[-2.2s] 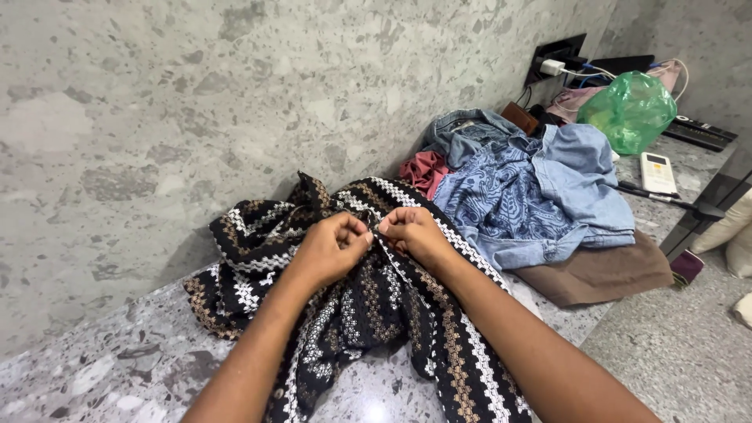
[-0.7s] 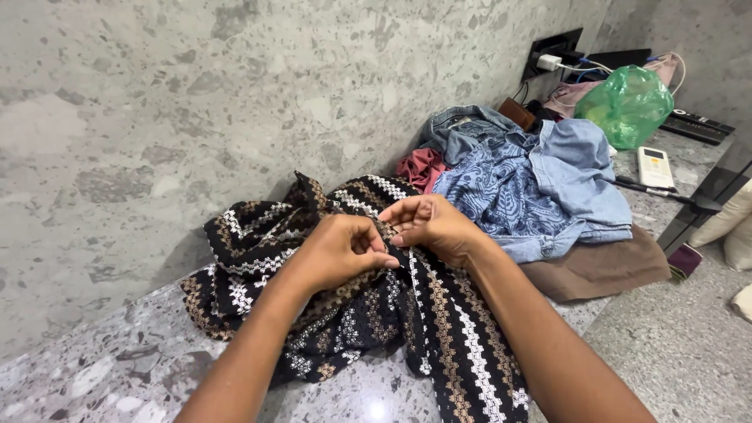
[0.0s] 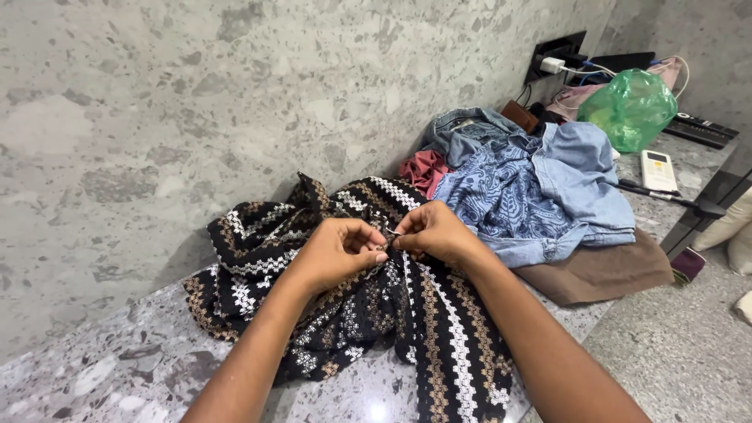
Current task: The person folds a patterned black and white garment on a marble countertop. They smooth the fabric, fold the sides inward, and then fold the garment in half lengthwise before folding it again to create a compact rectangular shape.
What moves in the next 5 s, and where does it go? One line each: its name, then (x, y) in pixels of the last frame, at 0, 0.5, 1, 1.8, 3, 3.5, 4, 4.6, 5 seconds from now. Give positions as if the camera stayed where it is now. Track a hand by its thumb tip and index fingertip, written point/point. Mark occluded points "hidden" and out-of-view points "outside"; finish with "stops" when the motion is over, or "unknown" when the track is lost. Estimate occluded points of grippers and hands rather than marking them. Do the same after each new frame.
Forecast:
left hand: (384, 256)/(382, 248) (381, 252)/(377, 247) (382, 256)/(376, 247) (375, 255)/(368, 247) (361, 236)/(362, 232) (361, 240)/(358, 236) (361, 243)/(351, 234) (365, 242)/(356, 237) (355, 289)/(340, 288)
right hand: (397, 244)/(398, 241) (386, 243)/(392, 240) (391, 248)/(385, 243) (383, 246)/(381, 245) (368, 245)/(373, 236) (365, 245)/(368, 237) (375, 233)/(372, 233) (372, 239)/(372, 237) (371, 238)/(376, 243)

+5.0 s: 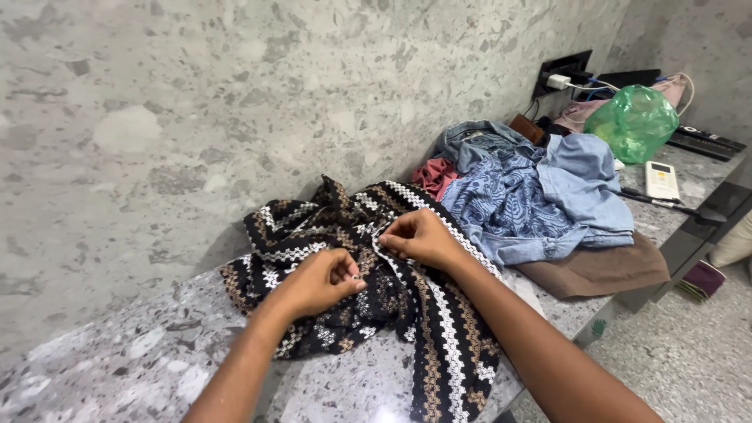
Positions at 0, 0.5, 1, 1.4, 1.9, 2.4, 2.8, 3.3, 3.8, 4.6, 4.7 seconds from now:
black, white and brown patterned shirt: (370, 280) (357, 283) (353, 277) (355, 279) (353, 277) (350, 270) (351, 272) (346, 262) (337, 249) (318, 247) (322, 251)
left hand: (366, 286)/(352, 284) (355, 245)/(352, 261) (347, 262)/(332, 262) (355, 262)/(337, 265) (362, 264)/(349, 257) (349, 257)/(342, 251) (352, 258)/(341, 252) (349, 252)/(339, 250) (334, 241)/(325, 240) (295, 208)/(290, 206) (300, 214)/(290, 211)
right hand: (381, 239)/(385, 244) (365, 266)/(369, 269) (366, 251)/(361, 245) (363, 259)/(358, 244) (366, 248)/(357, 240) (362, 251)/(355, 234) (358, 248)/(356, 233) (357, 248)/(356, 234) (348, 238)/(350, 223) (300, 209)/(304, 196) (309, 212)/(311, 202)

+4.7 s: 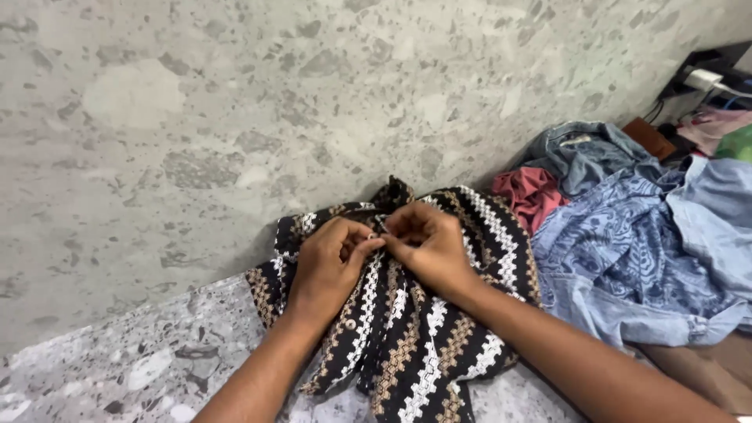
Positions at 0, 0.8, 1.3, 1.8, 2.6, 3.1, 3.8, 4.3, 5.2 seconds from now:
left hand: (379, 244)/(367, 238) (381, 249)/(380, 238) (374, 251)/(369, 244) (360, 244)/(363, 236) (361, 237)/(365, 239) (360, 237)/(360, 231) (366, 247)/(346, 240) (357, 245)/(347, 242) (339, 264)/(336, 248)
right hand: (386, 237)/(390, 226) (393, 241)/(403, 224) (386, 246)/(399, 237) (385, 241)/(380, 234) (375, 246)/(375, 238) (373, 250)/(376, 231) (385, 234)/(387, 225) (365, 276)/(370, 268) (365, 261)/(378, 250)

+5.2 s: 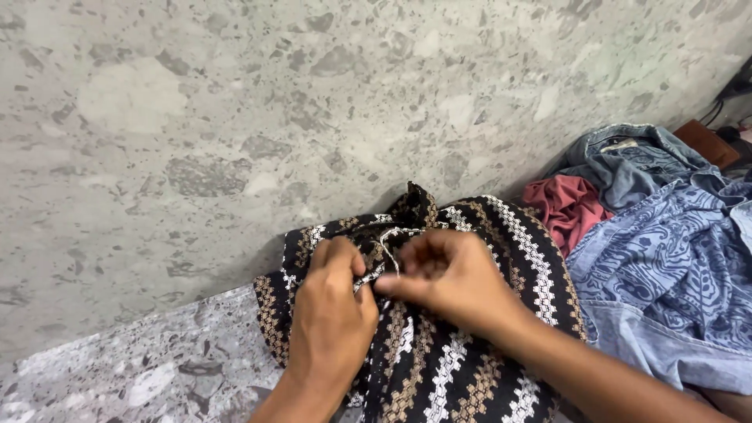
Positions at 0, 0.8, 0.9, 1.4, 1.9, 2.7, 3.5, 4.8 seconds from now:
left hand: (359, 285)/(356, 267) (366, 288)/(360, 282) (339, 270)/(332, 250) (376, 305)/(366, 304) (373, 284)/(378, 259) (386, 284)/(375, 259) (374, 279)/(370, 262) (370, 282)/(348, 269)
right hand: (387, 284)/(402, 271) (411, 289)/(411, 294) (424, 254)/(427, 259) (411, 296)/(451, 300) (408, 265)/(418, 263) (402, 276)/(405, 262) (404, 283)/(387, 278) (386, 290)/(395, 280)

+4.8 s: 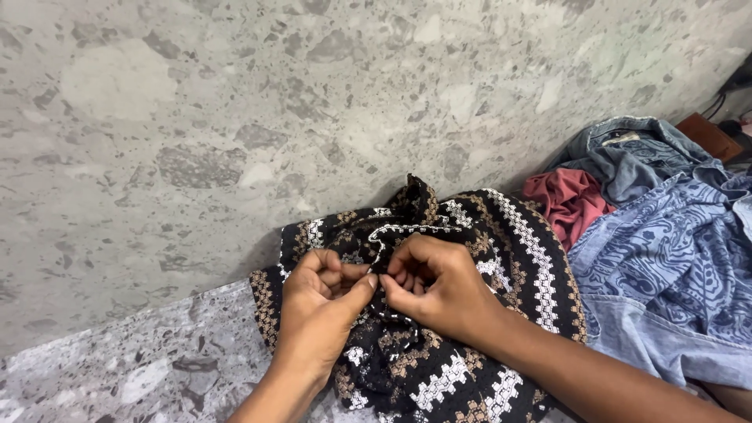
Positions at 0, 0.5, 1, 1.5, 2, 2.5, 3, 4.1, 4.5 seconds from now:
left hand: (369, 278)/(346, 264) (370, 283)/(353, 266) (368, 277)/(341, 270) (374, 282)/(347, 272) (370, 306)/(351, 300) (370, 284)/(352, 264) (350, 289)/(346, 258) (369, 279)/(357, 274) (371, 270)/(358, 263)
right hand: (385, 285)/(395, 276) (388, 289)/(386, 283) (382, 283)/(389, 284) (387, 278)/(395, 278) (387, 256)/(401, 264) (409, 290)/(415, 282) (411, 288)/(399, 276) (393, 277)/(396, 260) (398, 269)/(398, 247)

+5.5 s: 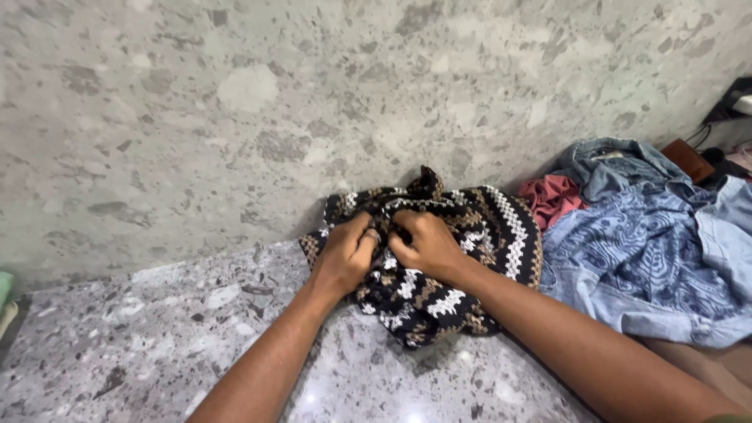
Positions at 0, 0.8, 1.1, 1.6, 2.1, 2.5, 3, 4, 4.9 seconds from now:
black, white and brown patterned shirt: (427, 256) (416, 256) (378, 316) (344, 324) (304, 328) (302, 298) (285, 280) (305, 309) (282, 324)
left hand: (374, 231)/(367, 233) (370, 256)/(354, 266) (333, 217)/(325, 190) (237, 290)/(250, 253) (266, 343)/(236, 343) (198, 359)/(211, 335) (64, 266)/(53, 253) (65, 281)/(55, 294) (140, 288)/(139, 267)
right hand: (394, 237)/(404, 233) (376, 233)/(389, 212) (366, 311)/(336, 313) (405, 296)/(371, 312) (334, 347)/(322, 308) (321, 336)/(312, 307) (354, 280)/(334, 264) (288, 306)/(288, 290) (263, 260)/(255, 280)

